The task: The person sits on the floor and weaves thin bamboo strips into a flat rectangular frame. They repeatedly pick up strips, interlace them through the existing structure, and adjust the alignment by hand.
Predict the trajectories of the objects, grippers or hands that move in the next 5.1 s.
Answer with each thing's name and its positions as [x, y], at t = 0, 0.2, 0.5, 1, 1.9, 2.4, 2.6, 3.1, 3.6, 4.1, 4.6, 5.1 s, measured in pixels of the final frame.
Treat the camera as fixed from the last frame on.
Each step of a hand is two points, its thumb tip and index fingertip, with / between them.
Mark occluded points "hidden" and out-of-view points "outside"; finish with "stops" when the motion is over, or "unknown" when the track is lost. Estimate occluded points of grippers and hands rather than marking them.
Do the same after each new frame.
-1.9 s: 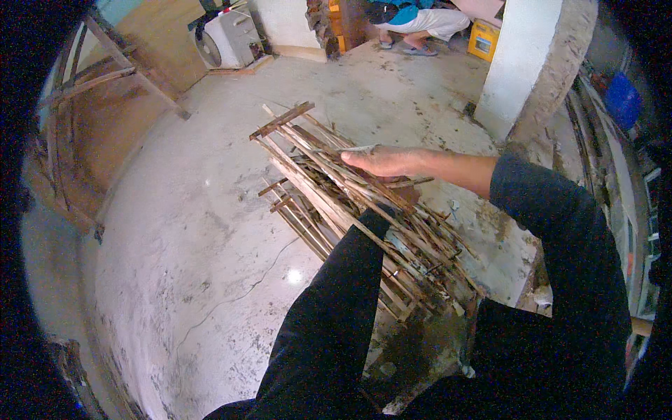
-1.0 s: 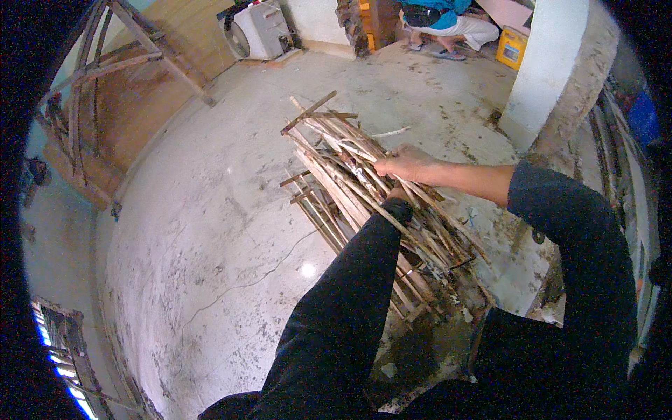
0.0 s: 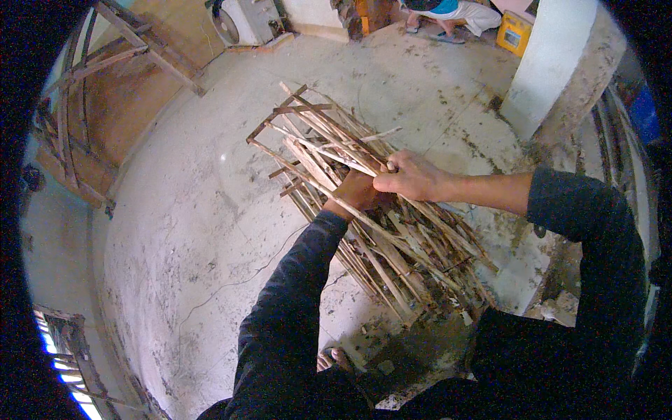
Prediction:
bundle of wooden sticks and slats: [376, 202] [373, 200] [373, 196] [369, 204] [373, 197] [364, 194] [369, 214] [375, 220] [373, 213] [367, 214] stops
thin metal wire: [332, 283] [332, 283] [332, 283] [332, 283] [332, 283] [332, 283] [332, 283] [240, 320] [244, 307] [241, 258] [217, 349] [278, 354]
left hand: [390, 189]/[390, 176] [386, 200]/[385, 188] [372, 216]/[388, 190] [343, 237]/[357, 223] [369, 226]/[363, 241] [265, 332]/[256, 317] [287, 323]/[273, 313] [298, 343]/[300, 350] [258, 311]/[269, 306] [226, 250]/[241, 244] [222, 362]/[239, 340] [240, 388]/[253, 381]
right hand: [375, 185]/[393, 184] [373, 183]/[391, 185] [375, 176]/[395, 181] [364, 191]/[382, 190] [385, 133]/[384, 155] [368, 145]/[373, 160] [381, 144]/[387, 149] [406, 133]/[414, 156] [396, 138]/[405, 151] [394, 138]/[400, 159] [394, 138]/[397, 162] [390, 139]/[394, 162]

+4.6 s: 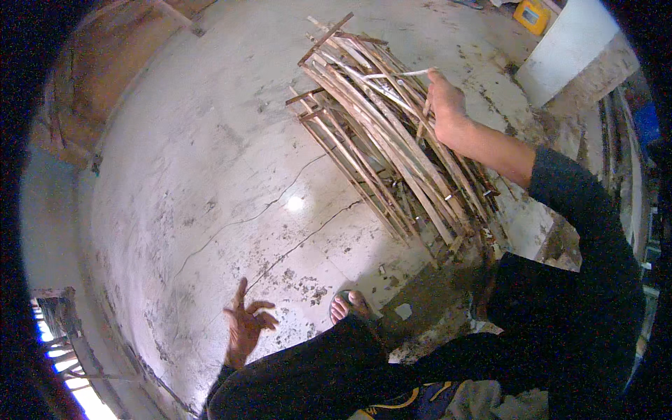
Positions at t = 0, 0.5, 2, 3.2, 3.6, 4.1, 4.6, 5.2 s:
thin metal wire: [289, 252] [307, 285] [430, 80] [396, 118] [423, 108] [427, 111] [439, 111] [452, 120]
left hand: [229, 309]/[244, 282] [243, 340]/[255, 330] [462, 25]/[454, 10] [384, 134]/[379, 125] [404, 104]/[407, 107] [389, 105]/[399, 111] [411, 110]/[413, 117] [402, 101]/[403, 111]
right hand: [429, 68]/[431, 90] [424, 69]/[427, 90] [445, 85]/[437, 105] [408, 96]/[407, 110] [407, 106]/[407, 106] [445, 104]/[430, 100] [445, 98]/[446, 95] [454, 117]/[454, 117]

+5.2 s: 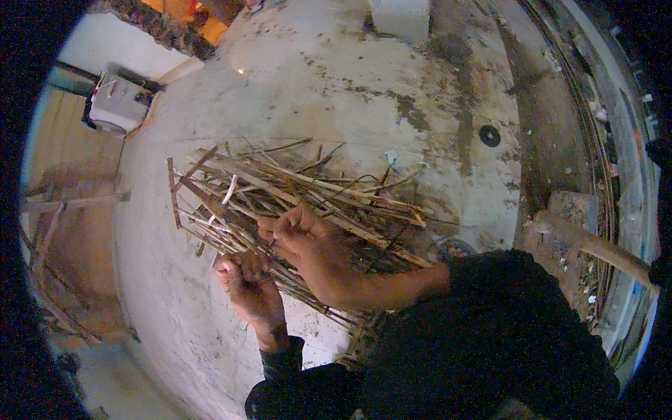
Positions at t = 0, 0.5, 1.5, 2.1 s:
thin metal wire: [267, 252] [267, 236] [287, 233] [305, 242]
left hand: [224, 265]/[235, 266] [235, 256]/[244, 257] [264, 248]/[271, 249] [262, 254]/[272, 257]
right hand: [276, 232]/[274, 236] [285, 191]/[276, 204] [291, 162]/[313, 182] [324, 170]/[346, 191]

